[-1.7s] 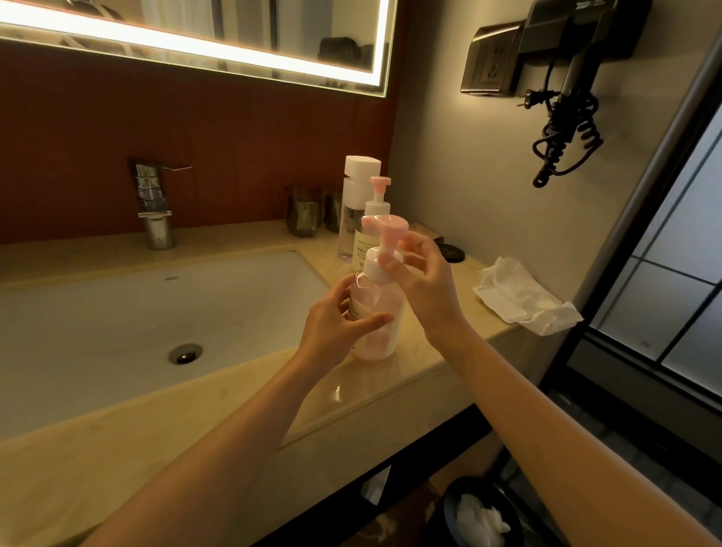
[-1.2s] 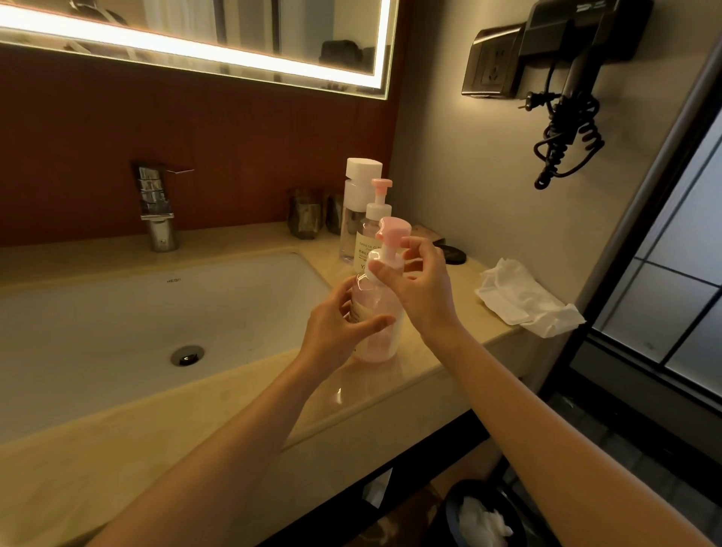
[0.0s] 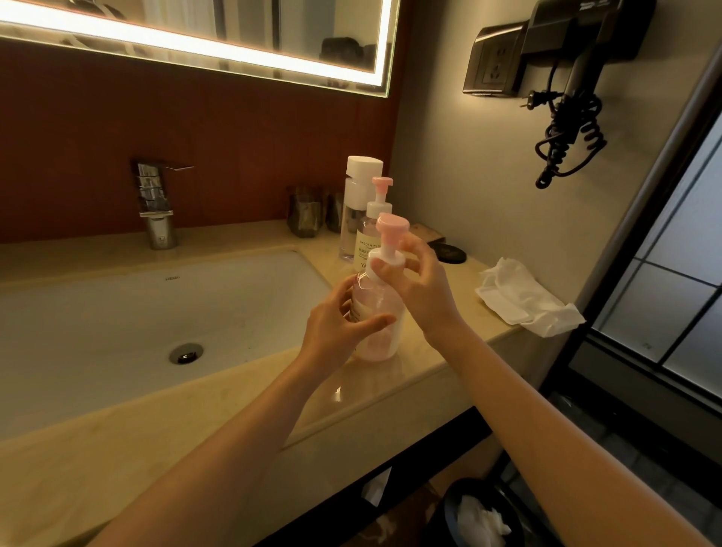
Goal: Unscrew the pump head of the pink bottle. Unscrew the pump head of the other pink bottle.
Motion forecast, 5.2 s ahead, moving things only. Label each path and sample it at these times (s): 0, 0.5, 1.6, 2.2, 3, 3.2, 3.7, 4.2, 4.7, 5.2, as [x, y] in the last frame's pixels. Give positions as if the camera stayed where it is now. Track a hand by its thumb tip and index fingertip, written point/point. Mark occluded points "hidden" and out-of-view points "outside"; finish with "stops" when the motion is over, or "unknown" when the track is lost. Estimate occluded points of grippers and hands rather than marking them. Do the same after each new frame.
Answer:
pink bottle: [378, 318] [377, 319] [377, 318] [377, 319] [379, 318] [385, 317] [429, 286] [446, 250] stops
pink pump head: [389, 242] [390, 245] [388, 245] [389, 245] [390, 245] [408, 224] [504, 249] [461, 275] [455, 285] [453, 287]
pink bottle: [367, 242] [367, 242] [367, 242] [367, 242] [367, 242] [367, 242] [367, 242] [367, 242] [373, 248] [370, 269]
pink pump head: [380, 196] [380, 196] [380, 196] [380, 196] [380, 196] [380, 196] [380, 196] [380, 196] [379, 199] [376, 213]
left hand: [397, 319]/[363, 272] [398, 318]/[363, 274] [398, 317]/[365, 274] [398, 318]/[364, 273] [397, 318]/[363, 272] [397, 319]/[366, 272] [428, 294]/[393, 257] [403, 247]/[364, 235] [391, 250]/[356, 228] [382, 274]/[354, 244]
right hand: [374, 254]/[396, 226] [374, 257]/[398, 226] [369, 266]/[394, 228] [369, 263]/[399, 227] [375, 267]/[395, 230] [391, 244]/[414, 210] [489, 246]/[505, 251] [453, 270]/[461, 286] [453, 269]/[459, 284] [467, 261]/[478, 259]

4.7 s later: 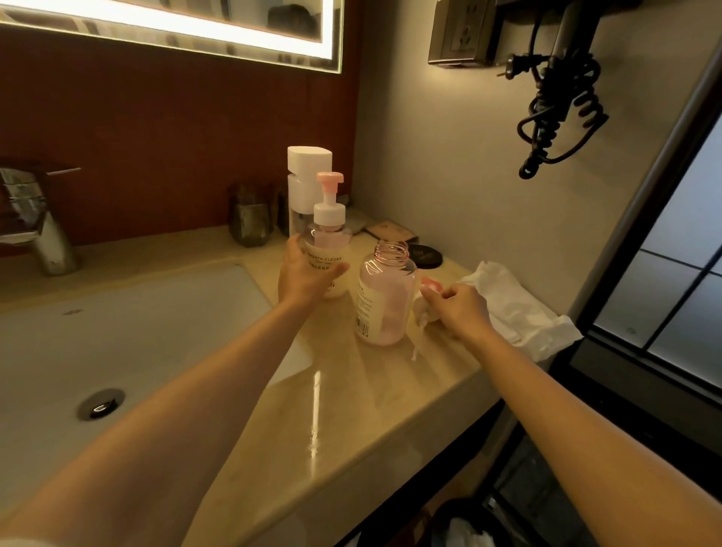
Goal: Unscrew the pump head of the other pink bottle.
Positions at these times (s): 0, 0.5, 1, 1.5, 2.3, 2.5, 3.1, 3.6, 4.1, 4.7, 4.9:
pink bottle: [326, 261] [317, 292] [325, 345] [322, 351] stops
pink pump head: [329, 200] [320, 220] [327, 255] stops
left hand: [347, 263]/[303, 235] [332, 298]/[296, 260] [345, 354]/[306, 303] [345, 358]/[302, 311] stops
right hand: [423, 283]/[431, 299] [438, 276]/[452, 271] [305, 272]/[351, 235] [313, 261]/[348, 236] [305, 266]/[340, 230] [303, 271]/[339, 234] [315, 258]/[349, 228] [336, 246]/[355, 238] [300, 277]/[351, 240] [314, 270]/[342, 229] [289, 270]/[346, 231]

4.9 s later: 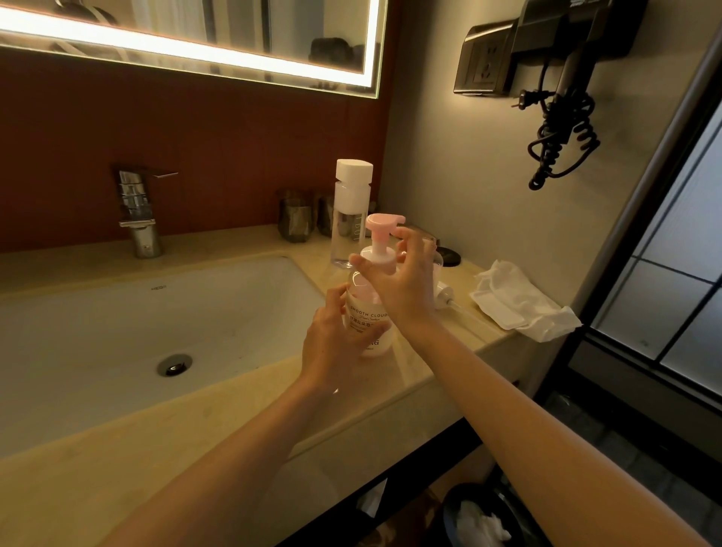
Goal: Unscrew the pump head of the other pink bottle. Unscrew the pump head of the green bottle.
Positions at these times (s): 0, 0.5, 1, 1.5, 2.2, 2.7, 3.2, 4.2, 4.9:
pink bottle: [369, 316] [369, 315] [369, 315] [379, 303] [396, 280] [397, 284] [397, 284] hidden hidden
pink pump head: [380, 242] [381, 240] [380, 241] [545, 217] [453, 284] [449, 289] [449, 289] hidden hidden
left hand: [387, 322]/[354, 285] [388, 322]/[354, 284] [388, 323]/[355, 284] [394, 320]/[362, 280] [410, 292]/[379, 259] [376, 273]/[337, 248] outside outside outside
right hand: [353, 250]/[393, 224] [356, 254]/[394, 229] [362, 256]/[392, 232] [535, 212]/[549, 217] [453, 264]/[465, 276] [455, 224]/[455, 236] [73, 287]/[86, 297] outside outside

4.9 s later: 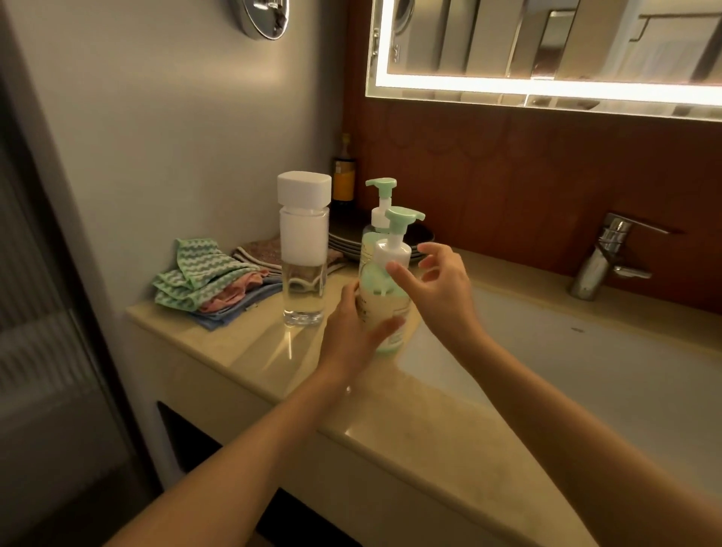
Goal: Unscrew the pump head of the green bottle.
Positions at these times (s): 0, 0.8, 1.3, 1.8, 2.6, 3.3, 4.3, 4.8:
green bottle: [385, 309] [367, 330] stops
green pump head: [396, 237] [371, 249] [372, 252] [378, 249] [376, 248] [373, 249] [378, 250] [375, 239]
left hand: [403, 315]/[368, 280] [385, 337]/[349, 289] stops
right hand: [388, 257]/[416, 241] [365, 252]/[384, 229] [356, 252]/[382, 227] [344, 263]/[386, 234] [344, 262]/[385, 228] [361, 256]/[405, 213] [351, 253]/[394, 227] [349, 257]/[389, 224]

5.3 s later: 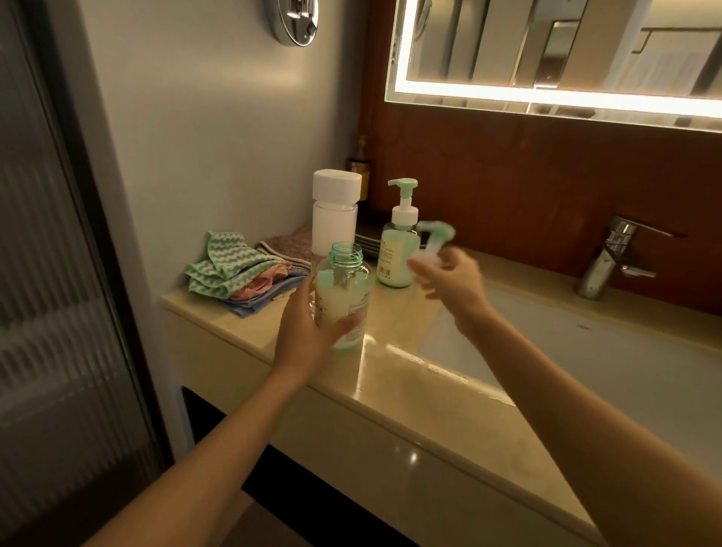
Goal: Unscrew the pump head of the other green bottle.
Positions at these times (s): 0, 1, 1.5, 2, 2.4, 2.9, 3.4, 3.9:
green pump head: [432, 246] [369, 296] stops
green bottle: [398, 255] [398, 255] [429, 247] [441, 255] [515, 297] [597, 466] [622, 498] [600, 486]
green pump head: [405, 201] [405, 201] [405, 202] [420, 210] [471, 229] [485, 275] [486, 278] [493, 278]
left hand: [365, 315]/[323, 267] [436, 298]/[415, 263] [424, 242]/[367, 221] [438, 254]/[399, 235] [486, 286]/[448, 252] [501, 359]/[457, 304] [503, 369]/[462, 315] [501, 366]/[458, 312]
right hand: [410, 255]/[423, 254] [451, 271]/[449, 275] [467, 272]/[462, 275] [468, 272]/[464, 273] [472, 237]/[497, 227] [465, 292]/[477, 265] [480, 282]/[497, 244] [470, 285]/[506, 246]

